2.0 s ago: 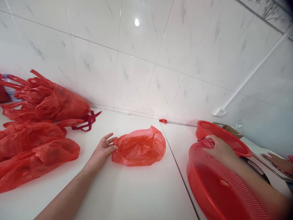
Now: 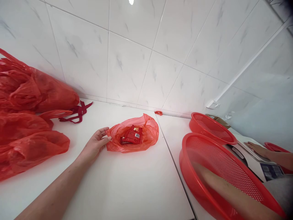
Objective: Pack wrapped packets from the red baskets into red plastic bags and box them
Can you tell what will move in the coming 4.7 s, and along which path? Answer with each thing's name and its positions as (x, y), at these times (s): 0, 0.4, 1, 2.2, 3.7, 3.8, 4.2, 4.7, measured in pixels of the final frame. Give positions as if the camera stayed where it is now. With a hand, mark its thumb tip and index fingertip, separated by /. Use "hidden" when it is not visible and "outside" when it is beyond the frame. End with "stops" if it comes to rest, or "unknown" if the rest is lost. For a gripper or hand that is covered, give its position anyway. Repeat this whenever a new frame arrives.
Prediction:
red plastic bag: (134, 136) (133, 135) (131, 136) (135, 132) (134, 133) (137, 130) (131, 136) (131, 139)
small red and gold packet: (233, 212) (194, 129) (135, 132) hidden hidden hidden hidden hidden
left hand: (111, 137)/(110, 129) (111, 137)/(110, 129) (110, 138)/(109, 129) (110, 111)/(107, 104) unknown

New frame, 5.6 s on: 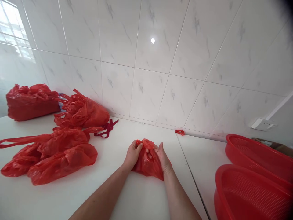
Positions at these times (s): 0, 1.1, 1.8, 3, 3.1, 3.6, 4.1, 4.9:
red plastic bag: (148, 161) (150, 162) (153, 153) (90, 116) (83, 130) (77, 137) (63, 139) (85, 141)
long filled red bag: (64, 164) (64, 164) (64, 164) (64, 164) (64, 164) (64, 164) (64, 164) (36, 183)
left hand: (143, 144)/(144, 147) (146, 145)/(147, 150) (133, 140)/(136, 144) (83, 119)/(84, 116) (79, 129)/(74, 126) (74, 145)/(69, 138) (53, 152)/(50, 130) (60, 158)/(70, 145)
right hand: (159, 143)/(148, 146) (152, 149)/(149, 144) (170, 147)/(167, 145) (161, 147)/(160, 145) (160, 147)/(159, 146) (160, 149)/(159, 147) (159, 149)/(158, 148) (158, 151)/(157, 149)

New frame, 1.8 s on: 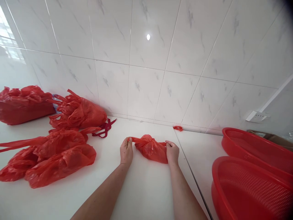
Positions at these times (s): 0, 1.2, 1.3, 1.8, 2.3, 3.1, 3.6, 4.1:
red plastic bag: (152, 150) (86, 117) (80, 131) (74, 138) (60, 141) (83, 141) outside hidden
long filled red bag: (62, 166) (62, 166) (62, 166) (62, 166) (62, 166) (30, 187) hidden hidden
left hand: (131, 138)/(134, 142) (78, 120)/(79, 117) (76, 130)/(70, 128) (71, 146)/(66, 139) (50, 155)/(46, 132) (57, 160)/(67, 147) outside unknown
right hand: (168, 144)/(166, 141) (160, 144)/(159, 142) (159, 144)/(158, 142) (159, 146)/(157, 144) (158, 146)/(156, 144) (157, 148)/(156, 146) stops

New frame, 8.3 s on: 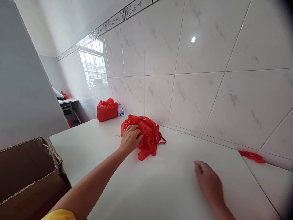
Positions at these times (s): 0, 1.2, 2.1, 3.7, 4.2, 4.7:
bundle of red plastic bags: (142, 133) (137, 125) stops
red plastic bag: hidden (185, 151) (213, 178) (212, 193) (200, 181) (200, 192)
left hand: (142, 134)/(141, 135) (146, 134)/(147, 122) (199, 187)/(198, 173) (198, 185)/(201, 166) (170, 157)/(172, 155) (182, 166)/(180, 166)
right hand: (195, 166)/(192, 163) (195, 152)/(191, 151) (228, 180)/(219, 174) unknown

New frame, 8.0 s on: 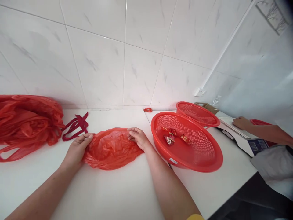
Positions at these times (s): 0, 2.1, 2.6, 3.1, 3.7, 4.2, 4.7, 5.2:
red plastic bag: (112, 149) (118, 147) (118, 148) (119, 149) (118, 149) (118, 147) (118, 147) (119, 150)
handful of red wrapped packets: (169, 136) hidden hidden (184, 135) (117, 149) stops
red and gold wrapped packet: (186, 139) (186, 139) (186, 139) (186, 139) (186, 139) (186, 148) (187, 159) (105, 155)
left hand: (95, 135)/(94, 136) (91, 138)/(94, 137) (91, 140)/(94, 138) (92, 140)/(94, 138) (91, 141)/(95, 138) (93, 140)/(96, 136) (95, 140)/(96, 136) (92, 141)/(95, 138)
right hand: (130, 132)/(128, 131) (181, 162)/(179, 167) unknown

